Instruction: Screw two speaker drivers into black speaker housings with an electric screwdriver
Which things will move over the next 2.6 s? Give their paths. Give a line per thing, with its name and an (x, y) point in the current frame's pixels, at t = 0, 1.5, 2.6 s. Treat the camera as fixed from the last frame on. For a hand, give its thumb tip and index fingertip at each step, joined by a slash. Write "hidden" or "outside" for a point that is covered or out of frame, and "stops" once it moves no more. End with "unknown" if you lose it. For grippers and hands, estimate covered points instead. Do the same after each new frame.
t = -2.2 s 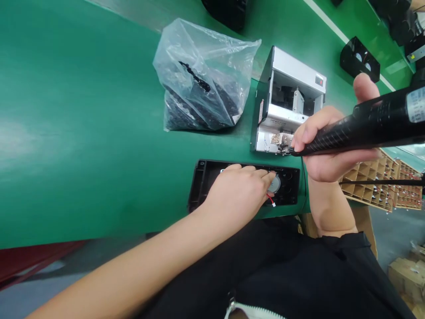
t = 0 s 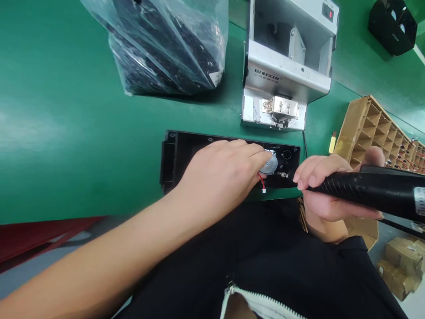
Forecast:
right hand: (395, 243)/(379, 155) (392, 241)/(363, 156) (380, 242)/(362, 151)

